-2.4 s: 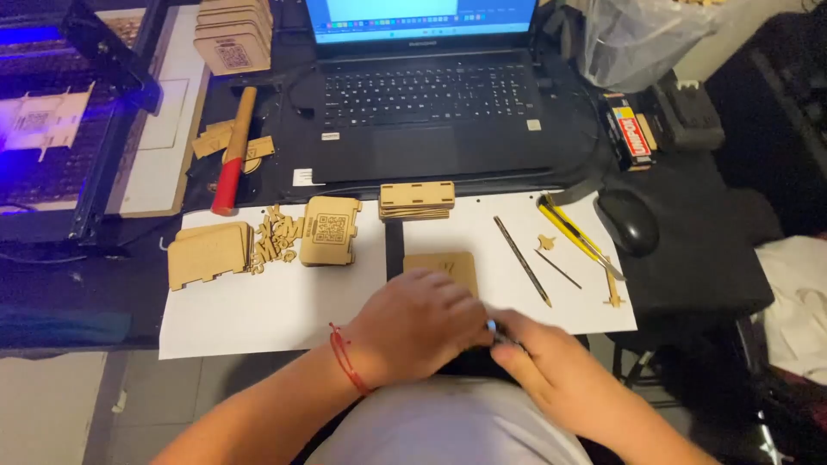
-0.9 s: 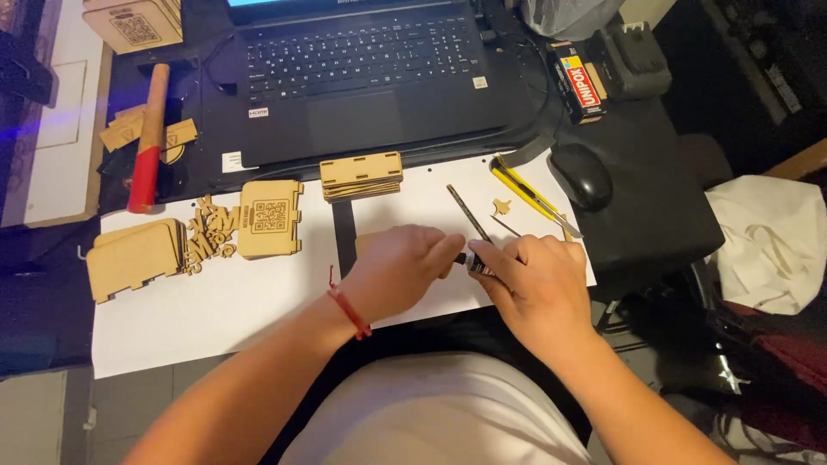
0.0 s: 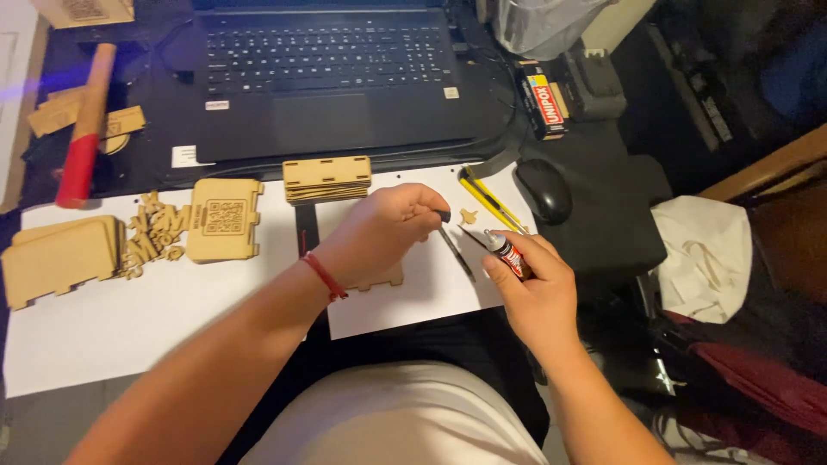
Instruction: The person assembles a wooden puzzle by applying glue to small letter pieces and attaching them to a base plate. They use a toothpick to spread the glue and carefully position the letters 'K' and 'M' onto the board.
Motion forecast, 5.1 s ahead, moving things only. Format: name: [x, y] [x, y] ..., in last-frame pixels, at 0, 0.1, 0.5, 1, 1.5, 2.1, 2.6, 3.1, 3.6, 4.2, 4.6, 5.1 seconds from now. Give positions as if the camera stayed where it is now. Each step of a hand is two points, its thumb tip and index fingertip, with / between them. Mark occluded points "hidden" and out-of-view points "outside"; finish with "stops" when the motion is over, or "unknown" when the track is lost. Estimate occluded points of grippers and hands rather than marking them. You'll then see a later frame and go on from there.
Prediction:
Unipox glue tube: [512, 258] [516, 257] [518, 278] [484, 316] [468, 322] [469, 292] [506, 305] [469, 251] [454, 246] [440, 249] stops
small black glue cap: [443, 216] [446, 215] [458, 167] [433, 203] stops
wooden letter K: [363, 253] [363, 253] [363, 253] [363, 253] [362, 262] [379, 250] stops
left hand: [436, 217]/[443, 216] [439, 219]/[446, 212] [438, 188]/[442, 185] [353, 258]/[363, 244] [361, 267]/[359, 259] [367, 265]/[382, 243] [369, 263]/[379, 240] [365, 262]/[366, 255] [369, 260]/[368, 251] [370, 261]/[372, 249] stops
right hand: [484, 259]/[495, 231] [490, 258]/[500, 232] [522, 271]/[493, 257] [495, 296]/[488, 269] [481, 307]/[471, 281] [469, 283]/[455, 262] [485, 326]/[482, 283] [446, 249]/[438, 235] [426, 250]/[428, 246] [412, 251]/[418, 250] stops

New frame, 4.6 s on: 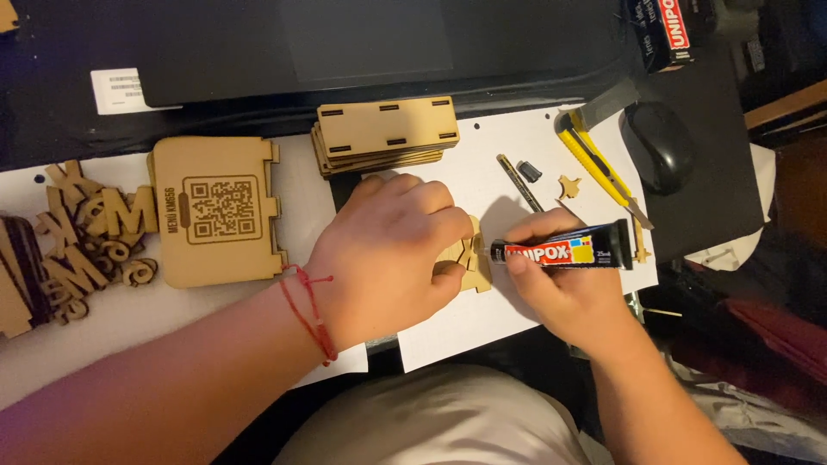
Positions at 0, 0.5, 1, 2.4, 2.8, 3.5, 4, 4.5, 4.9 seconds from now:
Unipox glue tube: [561, 249] [559, 252] [574, 251] [595, 293] [605, 286] [578, 267] [540, 260] [557, 263] [549, 255]
wooden letter K: [467, 252] [466, 253] [468, 253] [498, 243] [502, 244] [505, 244] [507, 244] [503, 246] [504, 238]
left hand: [450, 263]/[458, 242] [449, 264]/[457, 241] [449, 264]/[453, 245] [475, 263]/[484, 240] [479, 260]/[492, 226] [484, 259]/[489, 231] [488, 258]/[493, 225] [481, 262]/[491, 228] [481, 261]/[490, 216]
right hand: [515, 256]/[511, 239] [520, 256]/[514, 239] [531, 249]/[525, 245] [554, 297]/[552, 260] [568, 291]/[556, 253] [579, 277]/[548, 252] [561, 259]/[528, 268] [566, 261]/[531, 261] [574, 256]/[526, 268]

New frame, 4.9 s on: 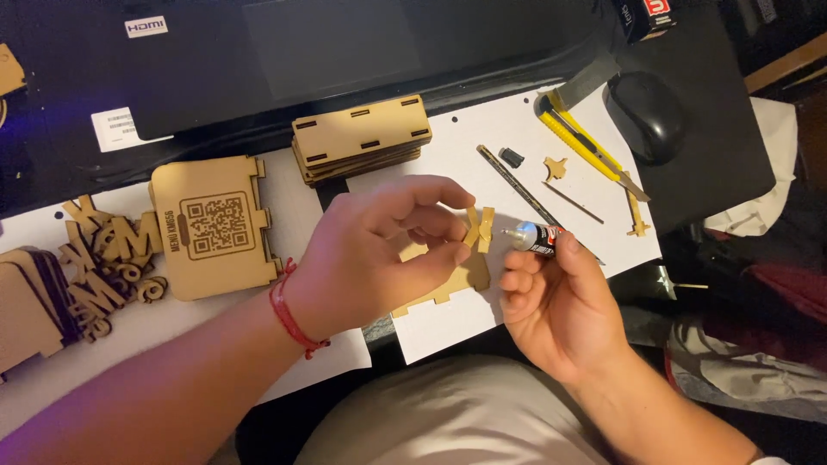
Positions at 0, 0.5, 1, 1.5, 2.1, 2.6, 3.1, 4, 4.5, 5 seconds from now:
Unipox glue tube: [540, 240] [555, 234] [681, 225] [669, 197] [583, 178] [599, 175] [568, 242] [554, 245] [558, 240] [579, 238]
small irregular wooden scrap: [554, 168] [554, 168] [554, 168] [554, 168] [554, 168] [559, 172] [513, 242] stops
right hand: [565, 239]/[518, 256] [580, 237]/[539, 236] [658, 241]/[675, 205] [638, 237]/[697, 220] [583, 188]/[554, 130] [574, 190]/[579, 118] [538, 250]/[543, 195] [546, 260]/[539, 226] [553, 256]/[543, 220] [595, 237]/[596, 197]

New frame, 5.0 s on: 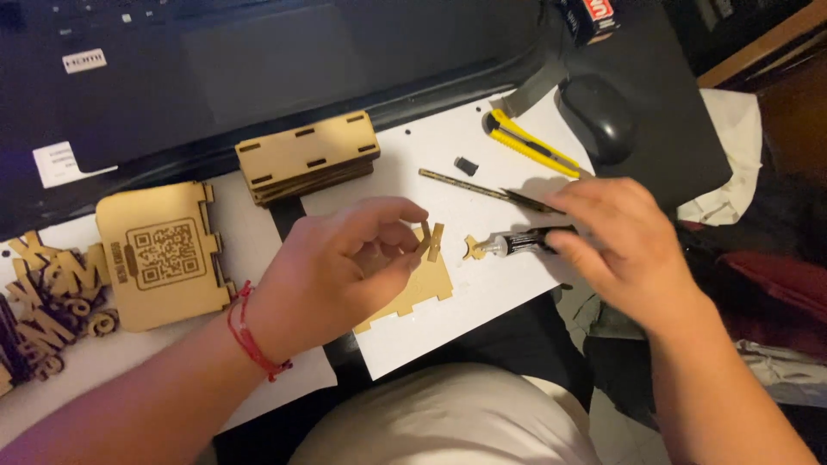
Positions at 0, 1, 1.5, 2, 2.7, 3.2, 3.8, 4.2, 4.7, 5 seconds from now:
Unipox glue tube: [536, 240] [519, 240] stops
wooden letter K: [430, 240] [444, 235] [445, 234] [451, 244] [457, 235] [452, 224] [449, 223] [442, 215] stops
thin wooden stick: [527, 200] [527, 198] [589, 177] [458, 245] [433, 251] [436, 263] [458, 256] [565, 122] [480, 227] [458, 245]
left hand: [418, 261]/[418, 223] [410, 259]/[419, 221] [407, 259]/[416, 223] [415, 271]/[420, 235] [414, 264]/[415, 232] [411, 259]/[412, 218] [403, 254]/[407, 222] [395, 248]/[400, 212] stops
right hand: [552, 238]/[550, 198] [564, 215]/[540, 190] [614, 188]/[584, 170] [459, 243]/[456, 235] [455, 252]/[450, 253] [469, 280]/[451, 278] [492, 279]/[471, 273] [589, 180]/[585, 146] [512, 262]/[504, 235] [498, 255]/[481, 246]

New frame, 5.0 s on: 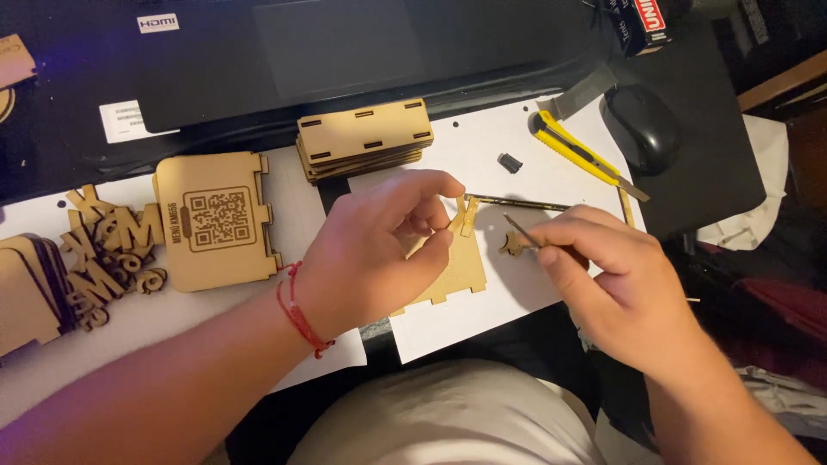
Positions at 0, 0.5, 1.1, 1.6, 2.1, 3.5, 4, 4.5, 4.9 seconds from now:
wooden letter K: [464, 216] [462, 221] [483, 245] [482, 260] stops
wooden letter M: [93, 284] [93, 284] [93, 284] [93, 284] hidden [528, 226] [508, 220] stops
thin wooden stick: [523, 232] [532, 230] [608, 258] [619, 262] [554, 220] [545, 218] [548, 222] [534, 225] [540, 237]
left hand: [440, 235]/[454, 199] [439, 245]/[449, 207] [470, 265]/[475, 238] [466, 283]/[478, 239] [50, 307]/[30, 274] [511, 259]/[530, 202] [486, 245]/[509, 191] [486, 248]/[504, 197] [483, 248]/[504, 198]
right hand: [544, 251]/[525, 241] [557, 247]/[538, 234] [637, 278]/[606, 264] [647, 289]/[620, 272] [570, 238]/[550, 226] [549, 243]/[530, 238] [566, 236]/[555, 226] [562, 243]/[551, 232] [575, 258]/[558, 237]

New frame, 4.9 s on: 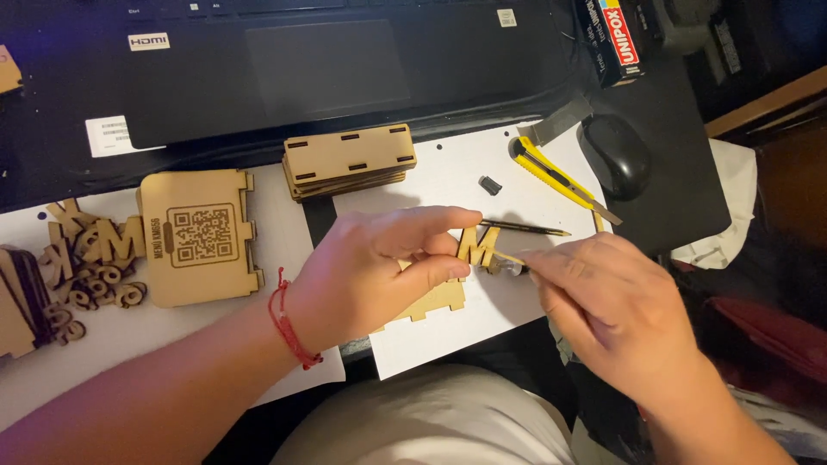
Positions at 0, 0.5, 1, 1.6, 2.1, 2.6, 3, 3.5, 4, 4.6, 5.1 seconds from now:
wooden letter M: [477, 245] [471, 237] [459, 249] [460, 252] [460, 250] [463, 246] [470, 248] [475, 251] stops
thin wooden stick: [509, 258] [515, 252] [490, 270] [486, 267] [484, 272] [491, 269] [520, 265] [511, 259] [512, 247] [516, 255] [516, 243]
left hand: [457, 267]/[476, 222] [454, 257]/[468, 215] [443, 256]/[453, 231] [448, 266]/[456, 237] [451, 267]/[456, 237] [457, 264]/[459, 235] [459, 264]/[462, 240] [463, 269]/[471, 237] [459, 264]/[472, 227] stops
right hand: [540, 279]/[525, 259] [551, 273]/[538, 258] [521, 275]/[510, 270] [514, 276]/[506, 266] [522, 278]/[503, 266] [534, 278]/[516, 271] [556, 276]/[535, 269] [541, 271]/[529, 269] [545, 267]/[532, 260] [553, 267]/[544, 263] [558, 268]/[544, 255]

